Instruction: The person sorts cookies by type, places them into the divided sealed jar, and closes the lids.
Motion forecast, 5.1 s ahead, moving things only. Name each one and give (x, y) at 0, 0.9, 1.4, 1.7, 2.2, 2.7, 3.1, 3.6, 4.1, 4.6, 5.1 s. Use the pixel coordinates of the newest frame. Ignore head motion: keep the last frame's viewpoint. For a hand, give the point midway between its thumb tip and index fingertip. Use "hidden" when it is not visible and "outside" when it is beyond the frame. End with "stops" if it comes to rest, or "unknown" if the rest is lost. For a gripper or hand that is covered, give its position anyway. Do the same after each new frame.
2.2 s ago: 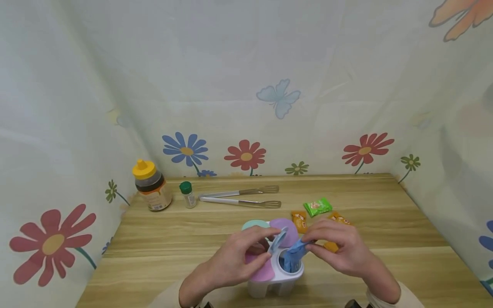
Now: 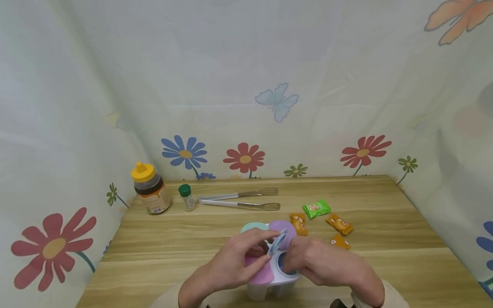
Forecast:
left hand: (271, 245) (275, 249) (279, 256) (280, 264) (282, 273) (282, 274) (282, 274) (280, 277) (275, 269) (260, 257) (250, 252)
right hand: (282, 268) (285, 260) (290, 253) (290, 251) (291, 247) (291, 249) (290, 249) (291, 250) (289, 251) (287, 250) (283, 251)

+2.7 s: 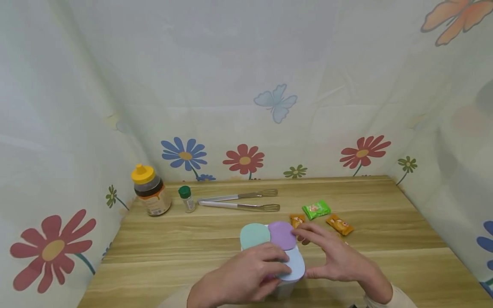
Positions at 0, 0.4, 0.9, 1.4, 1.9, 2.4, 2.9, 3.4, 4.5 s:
left hand: (281, 274) (281, 275) (279, 278) (274, 270) (259, 258) (249, 253) (248, 252) unknown
right hand: (290, 249) (289, 250) (290, 251) (289, 252) (286, 251) (282, 251) (281, 250) (281, 247) (282, 237)

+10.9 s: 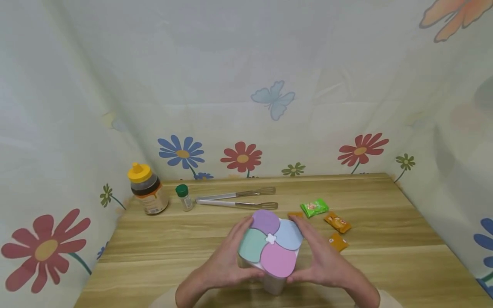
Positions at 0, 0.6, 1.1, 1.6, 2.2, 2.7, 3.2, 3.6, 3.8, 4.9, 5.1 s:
left hand: (256, 240) (256, 239) (258, 239) (257, 240) (256, 241) (255, 243) (254, 245) (264, 252) (269, 253) (280, 260) (280, 260)
right hand: (282, 243) (279, 244) (280, 242) (279, 239) (279, 238) (280, 237) (286, 232) (290, 227) (292, 225) (285, 224) (286, 226)

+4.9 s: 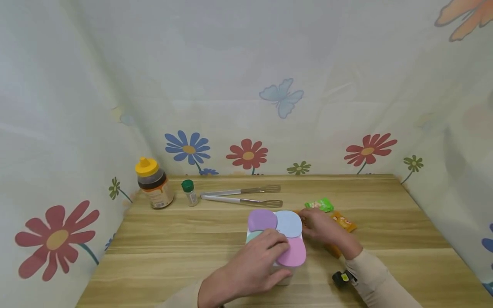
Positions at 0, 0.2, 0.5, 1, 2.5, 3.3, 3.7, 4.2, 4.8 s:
orange cookie packet: (301, 219) (300, 217) (299, 216) hidden (305, 219) (308, 218) (311, 220) (314, 223) (303, 235)
left hand: (285, 259) (286, 258) (287, 257) (286, 257) (285, 243) (276, 234) stops
right hand: (290, 223) (291, 224) (289, 224) (290, 222) (296, 218) (305, 213) (310, 214) (317, 217) (308, 229)

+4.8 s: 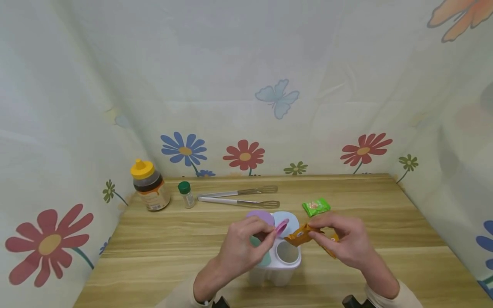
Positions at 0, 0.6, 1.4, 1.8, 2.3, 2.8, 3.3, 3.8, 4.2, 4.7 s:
orange cookie packet: (300, 235) (289, 245) (286, 250) (285, 252) (284, 257) stops
right hand: (305, 229) (291, 238) (282, 248) (281, 253) (284, 253) (297, 232) (307, 223) (312, 221) (317, 220) (322, 225)

